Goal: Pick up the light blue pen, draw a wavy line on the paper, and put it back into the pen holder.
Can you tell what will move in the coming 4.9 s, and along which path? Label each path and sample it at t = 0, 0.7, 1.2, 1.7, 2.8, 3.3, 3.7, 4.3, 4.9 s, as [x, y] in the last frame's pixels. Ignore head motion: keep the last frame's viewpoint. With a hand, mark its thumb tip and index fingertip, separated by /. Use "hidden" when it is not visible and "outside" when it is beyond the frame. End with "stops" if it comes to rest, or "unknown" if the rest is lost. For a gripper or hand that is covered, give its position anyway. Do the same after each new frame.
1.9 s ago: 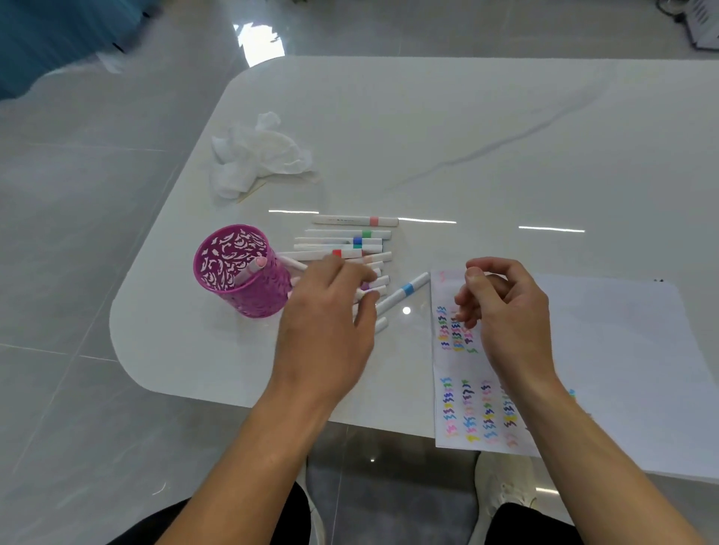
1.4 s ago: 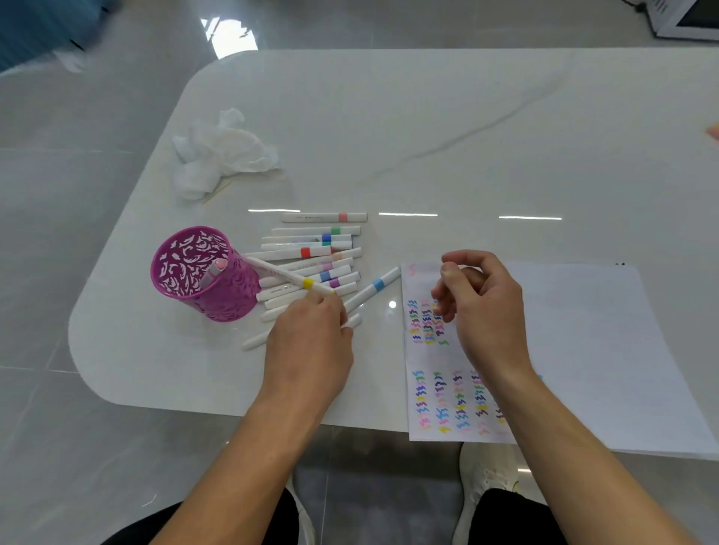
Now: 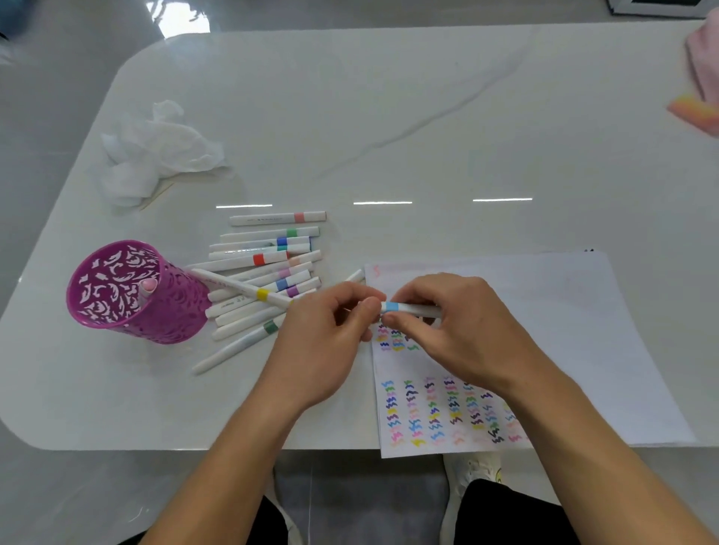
white pen with light blue band: [407, 309] [416, 320] [424, 311] [430, 266] [440, 280] [435, 285] [440, 285] [474, 267] [453, 253]
left hand: [375, 299]/[387, 296] [381, 305]/[401, 309] [382, 294]/[395, 290] [372, 286]/[369, 271] [383, 326]/[380, 307] [384, 326]/[378, 306] [383, 323]/[376, 305] [376, 323]/[374, 307] [374, 294]/[366, 284]
right hand: [384, 316]/[389, 310] [391, 311]/[418, 332] [396, 304]/[426, 325] [428, 272]/[419, 271] [417, 270]/[414, 272] [412, 272]/[407, 274] [416, 274]/[414, 279] [447, 256]/[443, 256] [438, 247]/[425, 250]

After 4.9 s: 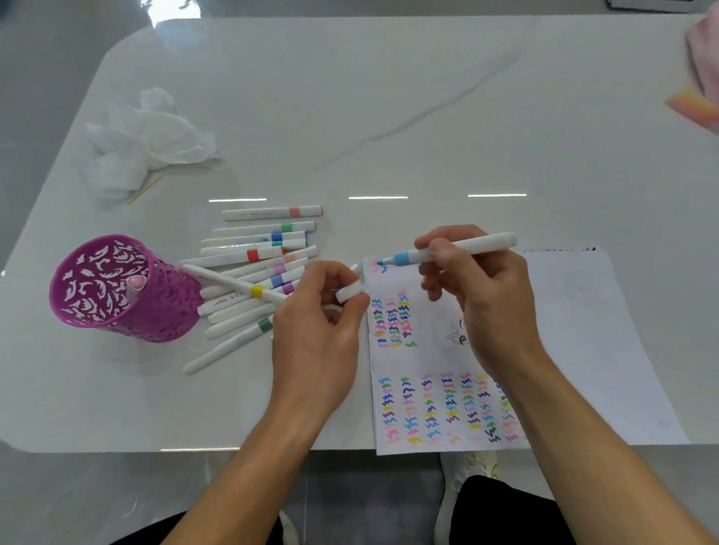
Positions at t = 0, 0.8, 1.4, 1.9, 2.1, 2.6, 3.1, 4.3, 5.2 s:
white pen with light blue band: [449, 249] [415, 264] [410, 267] [333, 261] [290, 249] [142, 225] [149, 270] [129, 290] [129, 290]
white pen with light blue band: [343, 281] [343, 281] [343, 281] [343, 281] [343, 281] [343, 281] [343, 281] [334, 282] [376, 295]
left hand: [368, 291]/[359, 281] [367, 285]/[375, 270] [363, 284]/[371, 273] [323, 251]/[321, 240] [280, 239]/[280, 222] [115, 239]/[122, 188] [153, 270]/[142, 235] [336, 292]/[331, 273] [376, 275]/[360, 218]
right hand: [433, 243]/[419, 246] [403, 254]/[398, 265] [397, 261]/[388, 274] [417, 232]/[430, 212] [419, 242]/[433, 220] [404, 258]/[416, 229] [403, 257]/[412, 229] [410, 255]/[414, 232] [403, 265]/[395, 265]

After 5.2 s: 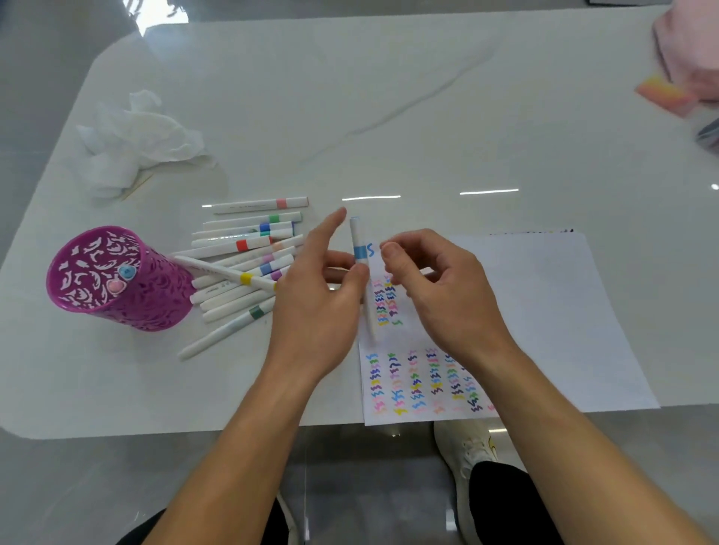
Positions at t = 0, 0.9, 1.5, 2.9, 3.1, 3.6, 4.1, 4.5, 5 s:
white pen with light blue band: [364, 275] [403, 285] [408, 273] [433, 253] [423, 256] [422, 260] [436, 253] [442, 237] [431, 229]
left hand: [363, 256]/[347, 202] [366, 274]/[381, 274] [364, 261]/[371, 253] [382, 283]/[385, 270] [375, 286]/[378, 272] [374, 287]/[379, 270] [374, 285]/[378, 267] [368, 273]/[368, 259] [350, 255]/[365, 253]
right hand: [388, 245]/[382, 247] [373, 281]/[394, 299] [394, 262]/[406, 283] [409, 248]/[420, 251] [402, 249]/[412, 254] [399, 252]/[410, 259] [411, 246]/[420, 250] [412, 232]/[415, 232] [408, 227]/[401, 237]

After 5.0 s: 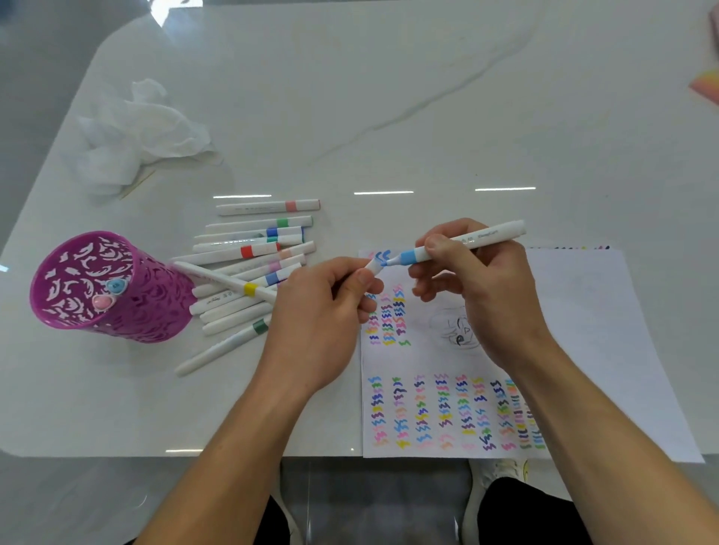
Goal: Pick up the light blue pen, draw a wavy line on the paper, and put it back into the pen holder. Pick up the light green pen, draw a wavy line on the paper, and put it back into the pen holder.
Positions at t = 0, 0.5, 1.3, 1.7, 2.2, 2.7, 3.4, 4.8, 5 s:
white pen with light blue band: [455, 244] [433, 251] [368, 222] [159, 217] [70, 229] [118, 266] [117, 280] stops
white pen with gray-green band: [233, 343] [233, 343] [233, 343] [233, 343] [233, 343] [233, 343] [266, 321] [384, 289] [412, 294]
left hand: [361, 267]/[378, 265] [368, 267]/[386, 262] [323, 236]/[329, 219] [119, 202]/[116, 171] [59, 237]/[57, 184] [120, 273]/[121, 234] [263, 305]/[261, 291] [352, 269]/[350, 240] [377, 291]/[380, 278]
right hand: [428, 239]/[420, 250] [411, 249]/[404, 259] [430, 235]/[415, 236] [412, 247]/[406, 246] [391, 250]/[383, 245] [427, 218]/[388, 237] [432, 218]/[397, 234] [380, 288]/[368, 266] [395, 295]/[396, 277]

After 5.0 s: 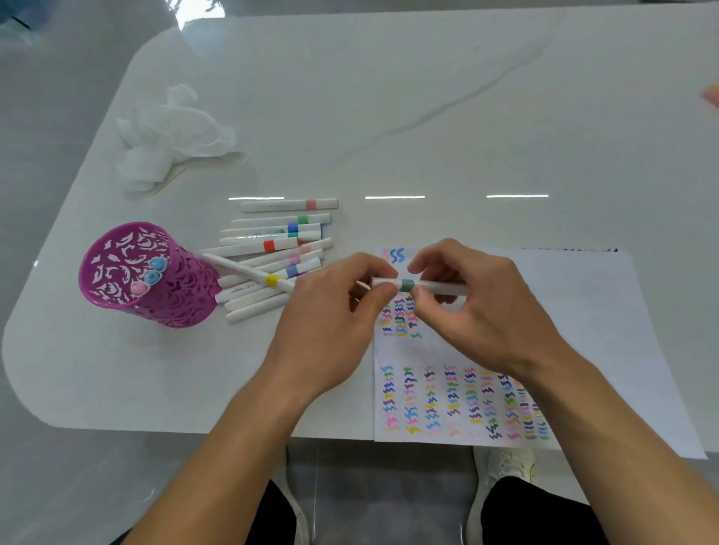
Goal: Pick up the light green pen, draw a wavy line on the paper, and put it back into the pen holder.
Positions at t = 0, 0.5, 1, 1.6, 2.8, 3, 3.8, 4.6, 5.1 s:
white pen with gray-green band: [427, 288] [449, 299] [465, 291] [457, 258] [457, 272] [460, 273] [497, 233] [461, 247] [450, 242]
left hand: [395, 283]/[398, 272] [408, 287]/[422, 281] [406, 270]/[414, 258] [395, 297]/[398, 282] [390, 304]/[394, 285] [390, 308]/[393, 287] [389, 292]/[394, 275] [407, 268]/[420, 261] [397, 262]/[410, 251]
right hand: [411, 289]/[412, 272] [421, 290]/[435, 307] [433, 274]/[436, 282] [445, 263]/[449, 236] [426, 254]/[443, 267] [431, 258]/[446, 269] [458, 233]/[461, 230] [440, 245]/[433, 253] [431, 242]/[423, 249]

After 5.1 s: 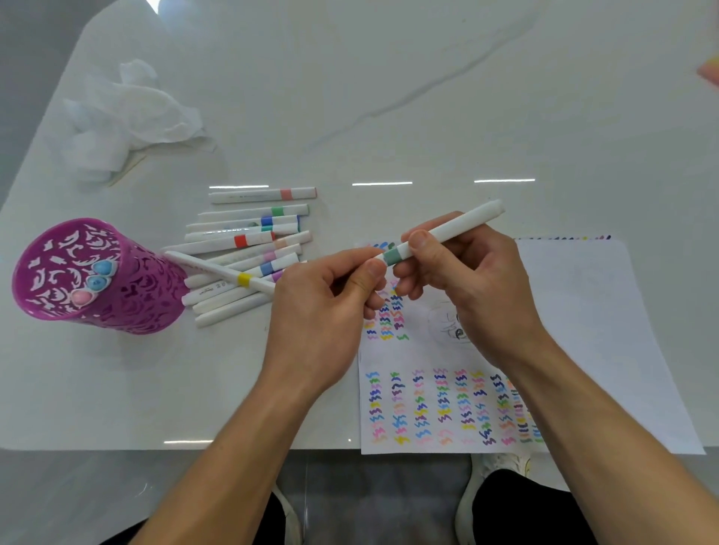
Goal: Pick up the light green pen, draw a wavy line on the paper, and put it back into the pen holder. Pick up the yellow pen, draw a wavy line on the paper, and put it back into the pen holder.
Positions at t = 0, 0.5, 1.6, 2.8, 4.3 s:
white pen with gray-green band: [436, 235] [411, 233] [45, 213] hidden [109, 254]
white pen with yellow band: [222, 272] [222, 272] [222, 272] [222, 272] [345, 237]
left hand: [378, 259]/[391, 246] [369, 240]/[376, 230] [13, 211]/outside [161, 245]/[117, 193] [337, 247]/[350, 207]
right hand: [415, 235]/[407, 243] [426, 226]/[405, 236] [405, 225]/[388, 261] [402, 221]/[381, 258] [372, 264]/[374, 235]

